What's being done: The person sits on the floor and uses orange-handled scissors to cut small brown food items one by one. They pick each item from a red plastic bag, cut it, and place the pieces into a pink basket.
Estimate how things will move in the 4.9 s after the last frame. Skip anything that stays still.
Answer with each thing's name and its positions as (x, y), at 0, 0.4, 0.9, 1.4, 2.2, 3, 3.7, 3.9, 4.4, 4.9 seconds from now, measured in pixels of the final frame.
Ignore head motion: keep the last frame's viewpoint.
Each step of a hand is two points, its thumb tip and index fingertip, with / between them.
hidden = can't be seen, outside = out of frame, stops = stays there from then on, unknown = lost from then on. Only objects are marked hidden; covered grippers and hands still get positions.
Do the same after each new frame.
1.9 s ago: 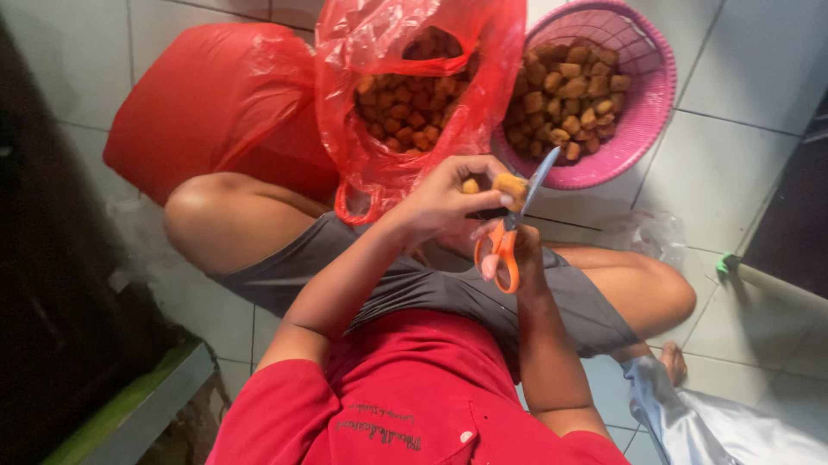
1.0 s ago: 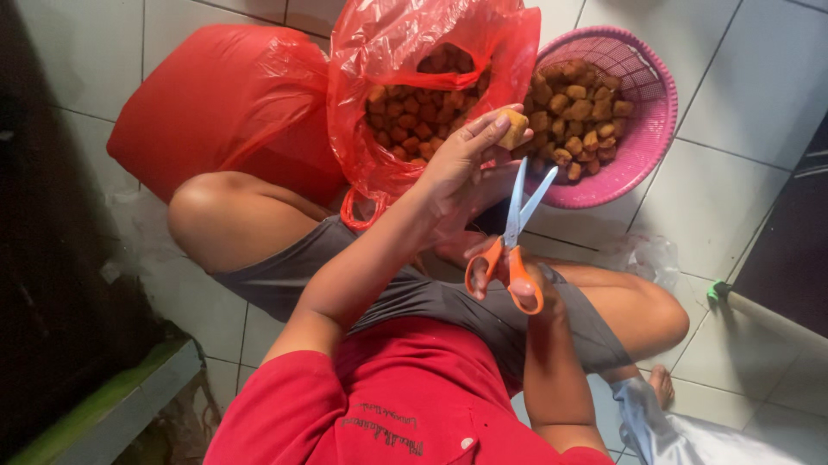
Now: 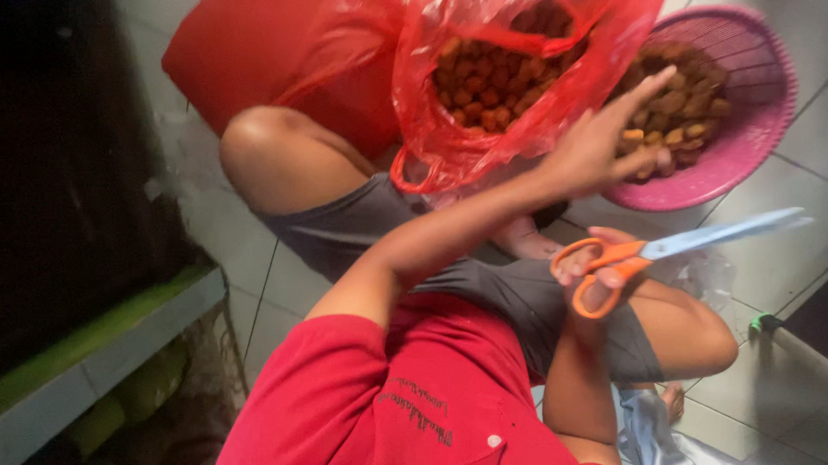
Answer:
orange-handled scissors: (651, 251) (634, 237) (612, 234) (577, 225) (562, 239) (609, 231) (559, 236) (555, 239) (557, 233) (636, 232)
brown fried food cube: hidden hidden hidden (491, 121) (586, 184) (604, 162) hidden hidden hidden hidden
brown fried food cube: hidden hidden hidden hidden hidden hidden (580, 119) (592, 141) (585, 202) (631, 141)
left hand: (650, 159)/(650, 82) (465, 126)/(472, 103) (480, 142)/(478, 123) (498, 120)/(485, 111) (587, 187)/(594, 186) (604, 164)/(611, 160) (569, 109)/(594, 94) (587, 133)/(610, 106) (587, 206)/(613, 169) (634, 184)/(650, 118)
right hand: (618, 286)/(605, 235) (611, 266)/(589, 227) (584, 263)/(564, 229) (555, 247)/(535, 226) (581, 297)/(530, 236) (569, 260)/(557, 229) (566, 291)/(512, 247) (571, 294)/(508, 255) (553, 239)/(523, 252) (595, 259)/(586, 227)

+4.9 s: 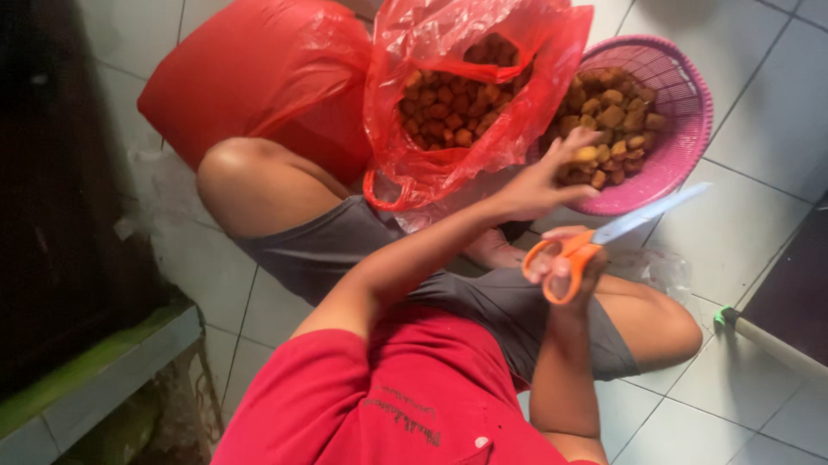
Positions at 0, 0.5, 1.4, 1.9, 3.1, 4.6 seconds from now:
orange-handled scissors: (598, 236) (601, 239) (559, 230) (513, 238) (601, 233) (531, 250)
brown fried food cube: hidden hidden hidden (521, 136) (637, 128) hidden
left hand: (592, 192)/(599, 132) (459, 96)/(448, 62) (426, 124)/(425, 118) (510, 133)/(527, 127) (615, 150)/(613, 126) (550, 200)/(558, 201)
right hand: (563, 264)/(553, 235) (573, 269)/(555, 243) (538, 250)/(518, 242) (521, 288)/(474, 256) (565, 227)/(559, 230) (563, 293)/(491, 264)

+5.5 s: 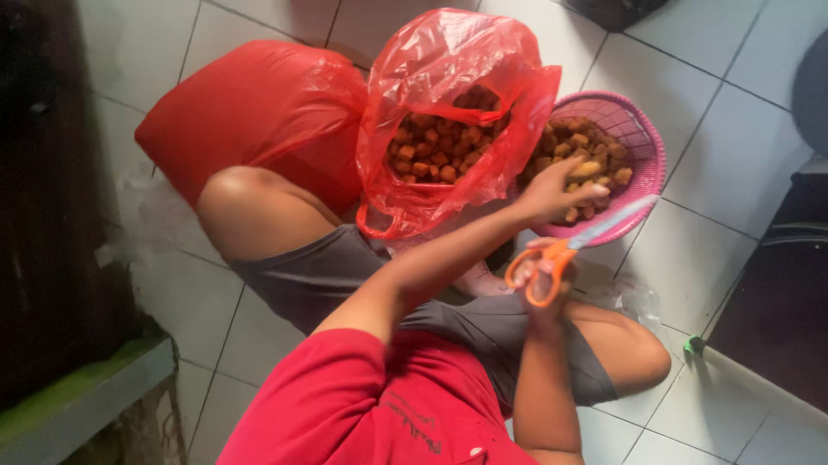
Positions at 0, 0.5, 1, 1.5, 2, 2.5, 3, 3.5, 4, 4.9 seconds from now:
orange-handled scissors: (573, 243) (561, 231) (492, 216) (494, 243) (502, 249) (501, 224) (580, 238) (568, 222) (520, 250) (518, 235)
brown fried food cube: hidden hidden hidden (502, 153) (512, 210) (516, 210) hidden hidden hidden hidden
brown fried food cube: hidden hidden hidden hidden hidden hidden hidden (523, 180) (542, 158) (531, 196)
left hand: (599, 193)/(593, 169) (427, 165)/(412, 133) (421, 147)/(415, 143) (501, 151)/(514, 148) (519, 229)/(522, 220) (530, 228)/(534, 219) (587, 157)/(581, 152) (522, 180)/(529, 180) (522, 152)/(548, 159) (531, 204)/(537, 198)
right hand: (548, 260)/(537, 246) (541, 255)/(524, 240) (477, 244)/(468, 234) (509, 291)/(458, 265) (515, 300)/(468, 273) (475, 246)/(474, 241) (552, 245)/(544, 237) (525, 232)/(523, 223) (543, 297)/(476, 269) (497, 265)/(499, 259)

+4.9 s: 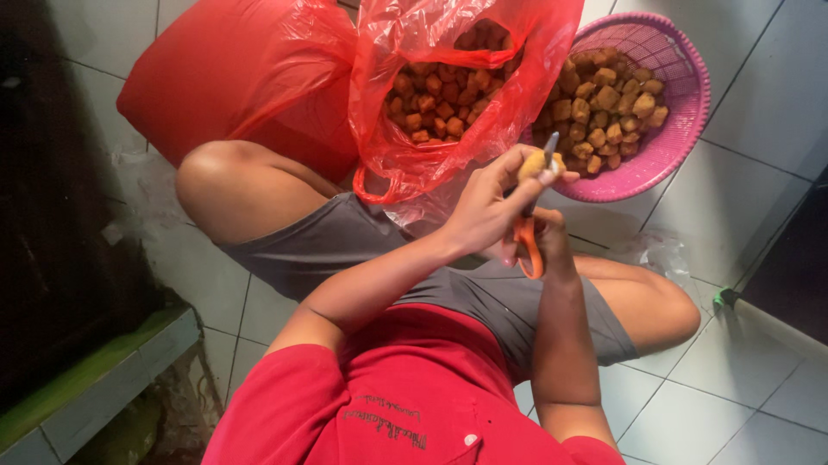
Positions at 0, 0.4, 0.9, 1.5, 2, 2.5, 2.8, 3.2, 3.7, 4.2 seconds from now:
orange-handled scissors: (529, 207) (531, 204) (611, 211) (506, 203) (523, 222) (525, 178) (527, 179) (517, 179) (558, 196) (522, 197)
brown fried food cube: (541, 167) (549, 151) hidden hidden hidden hidden hidden hidden hidden hidden
brown fried food cube: hidden hidden hidden (465, 105) (527, 154) (545, 140) (552, 130) (490, 117) hidden hidden
left hand: (541, 177)/(548, 168) (518, 149)/(540, 147) (564, 112)/(565, 99) (463, 103)/(462, 96) (522, 142)/(535, 150) (537, 148)/(550, 141) (532, 129)/(554, 117) (497, 117)/(497, 110) (463, 73)/(460, 65) (444, 141)/(436, 124)
right hand: (506, 240)/(508, 233) (520, 250)/(498, 229) (602, 270)/(553, 228) (519, 251)/(471, 228) (555, 269)/(481, 249) (511, 197)/(497, 207) (519, 222)/(492, 208) (514, 209)/(488, 201) (547, 241)/(515, 217) (510, 238)/(486, 225)

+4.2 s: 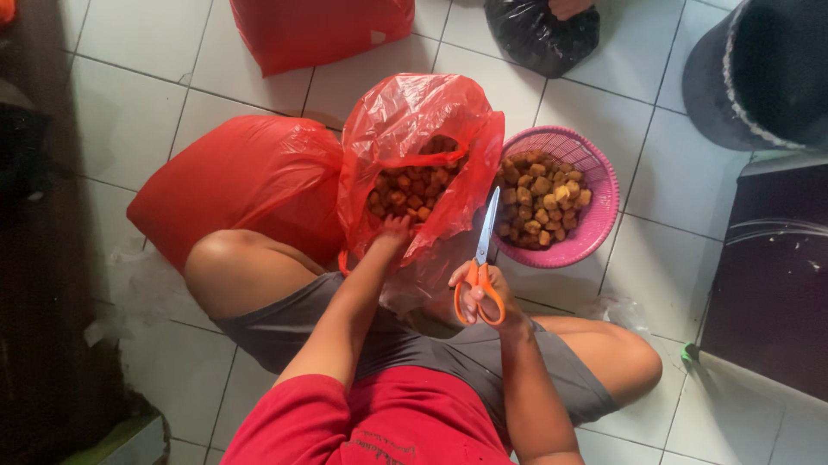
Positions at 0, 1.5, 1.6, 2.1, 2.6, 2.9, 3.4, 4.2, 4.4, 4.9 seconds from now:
orange-handled scissors: (481, 258) (485, 270) (485, 267) (490, 261) (477, 280) (511, 274) (487, 273) (470, 278) (475, 276) (481, 279)
brown fried food cube: hidden (490, 230) (496, 233) (494, 223) (518, 193) hidden hidden hidden hidden hidden
brown fried food cube: hidden hidden hidden hidden hidden hidden hidden (473, 201) (477, 216) (484, 238)
left hand: (418, 227)/(411, 215) (487, 230)/(492, 233) (491, 232)/(497, 229) (479, 220)/(494, 216) (518, 207)/(501, 181) (419, 199)/(409, 181) (415, 206)/(399, 194) (471, 200)/(477, 197) (478, 219)/(477, 215) (478, 235)/(487, 233)
right hand: (475, 292)/(456, 286) (472, 293)/(457, 290) (470, 299)/(463, 290) (476, 295)/(463, 287) (476, 322)/(453, 310) (507, 313)/(479, 297) (485, 308)/(462, 298) (484, 316)/(445, 304) (488, 312)/(449, 299) (466, 310)/(459, 301)

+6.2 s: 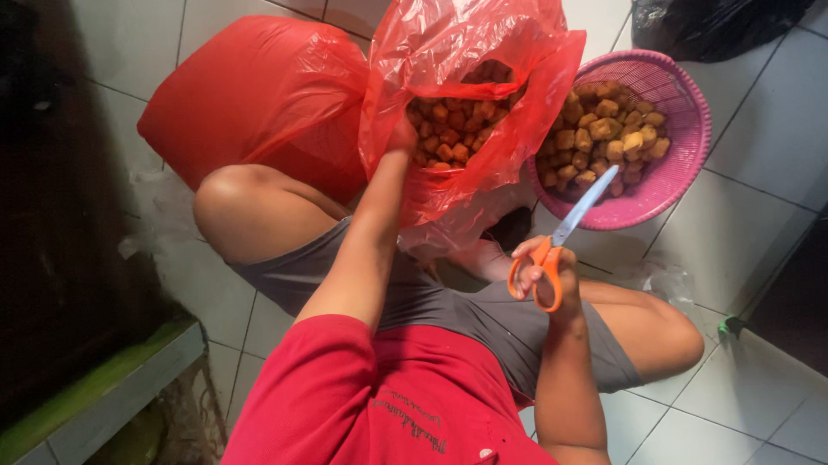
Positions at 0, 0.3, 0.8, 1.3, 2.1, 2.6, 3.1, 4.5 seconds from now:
orange-handled scissors: (558, 239) (519, 234) (514, 256) (524, 267) (517, 250) (521, 259) (552, 250) (531, 262)
brown fried food cube: hidden (427, 117) (525, 151) (537, 207) (535, 221) hidden hidden hidden
left hand: (414, 110)/(411, 92) (432, 117)/(434, 108) (515, 149)/(525, 137) (538, 213)/(546, 200) (528, 230)/(535, 217) (576, 159)/(561, 126) (454, 143)/(457, 130) (538, 235)/(543, 229)
right hand: (532, 269)/(519, 255) (507, 272)/(488, 257) (523, 308)/(472, 280) (549, 288)/(491, 292) (494, 275)/(490, 268) (502, 293)/(483, 279) (521, 289)/(513, 266) (514, 316)/(492, 283)

